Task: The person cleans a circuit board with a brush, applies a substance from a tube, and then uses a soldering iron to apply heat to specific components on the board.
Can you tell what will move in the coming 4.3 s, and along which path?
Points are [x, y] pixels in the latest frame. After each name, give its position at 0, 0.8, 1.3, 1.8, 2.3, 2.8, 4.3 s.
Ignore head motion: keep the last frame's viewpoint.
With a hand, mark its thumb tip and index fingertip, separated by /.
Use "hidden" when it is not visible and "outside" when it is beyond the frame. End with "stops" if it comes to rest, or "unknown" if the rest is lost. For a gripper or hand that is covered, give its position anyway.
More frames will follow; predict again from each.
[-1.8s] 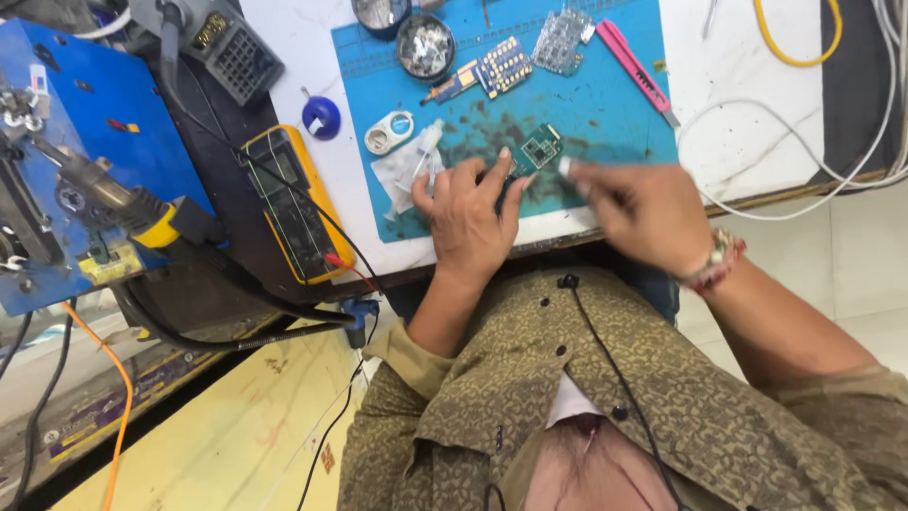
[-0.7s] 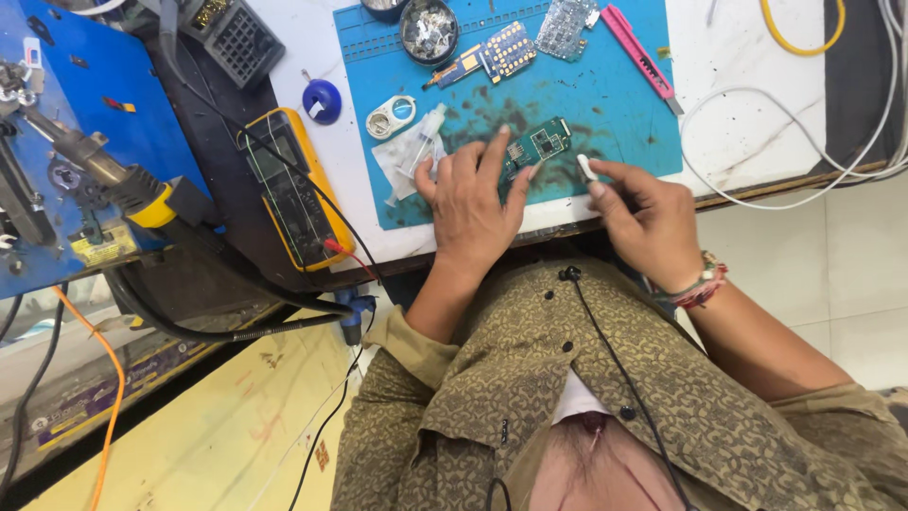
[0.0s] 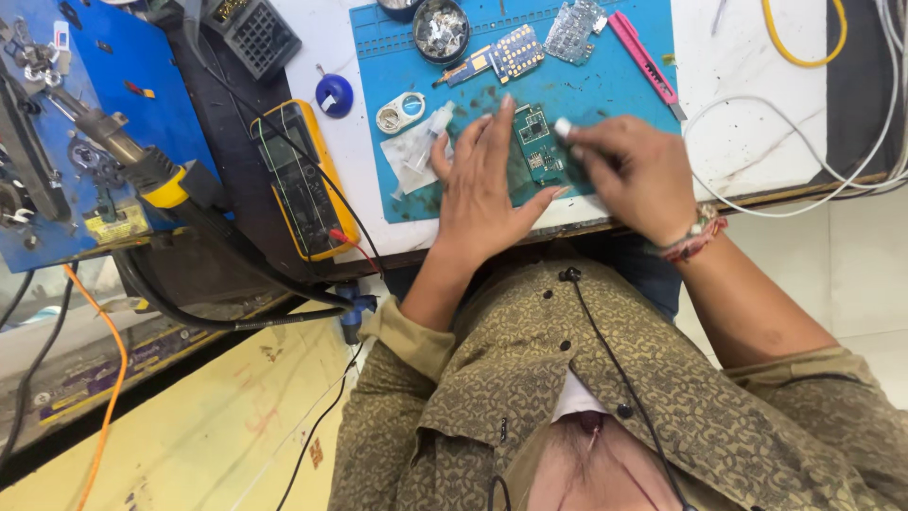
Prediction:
green circuit board: [539, 145] [530, 134] [528, 129] [530, 133] [528, 139] [530, 131] [533, 142]
small white cotton wad: [563, 128] [536, 108] [534, 96] [537, 100] [536, 109] [532, 112] [580, 128]
left hand: [556, 193]/[501, 102] [554, 178]/[509, 84] [552, 175]/[505, 82] [554, 178]/[507, 87] [553, 176]/[508, 86] [557, 175]/[506, 85] [564, 176]/[503, 100]
right hand: [577, 154]/[571, 135] [555, 139]/[544, 124] [558, 127]/[544, 114] [566, 136]/[544, 117] [566, 140]/[546, 121] [569, 144]/[540, 126] [614, 139]/[592, 130]

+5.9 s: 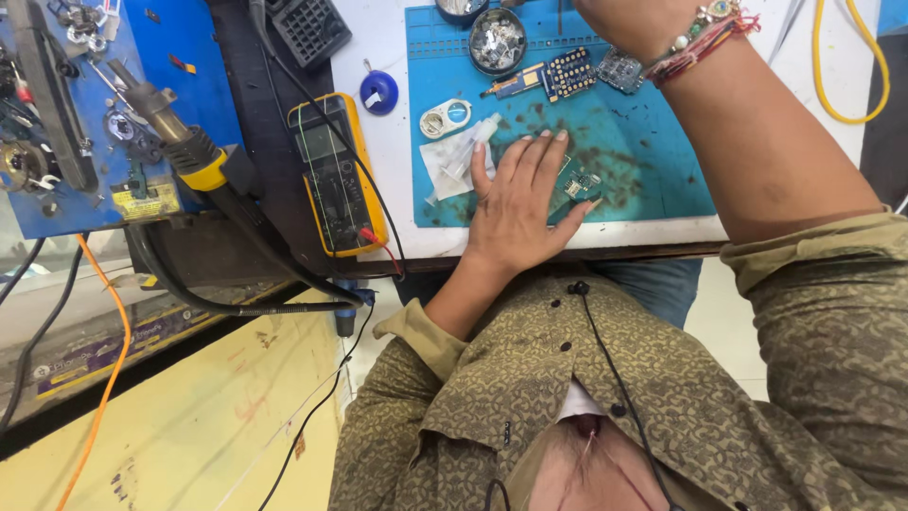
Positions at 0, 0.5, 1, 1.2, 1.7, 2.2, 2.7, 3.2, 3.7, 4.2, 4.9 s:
small white cotton wad: hidden hidden hidden [550, 12] [567, 75] [546, 65] [605, 157] [600, 175] [605, 121] [523, 35] [519, 35]

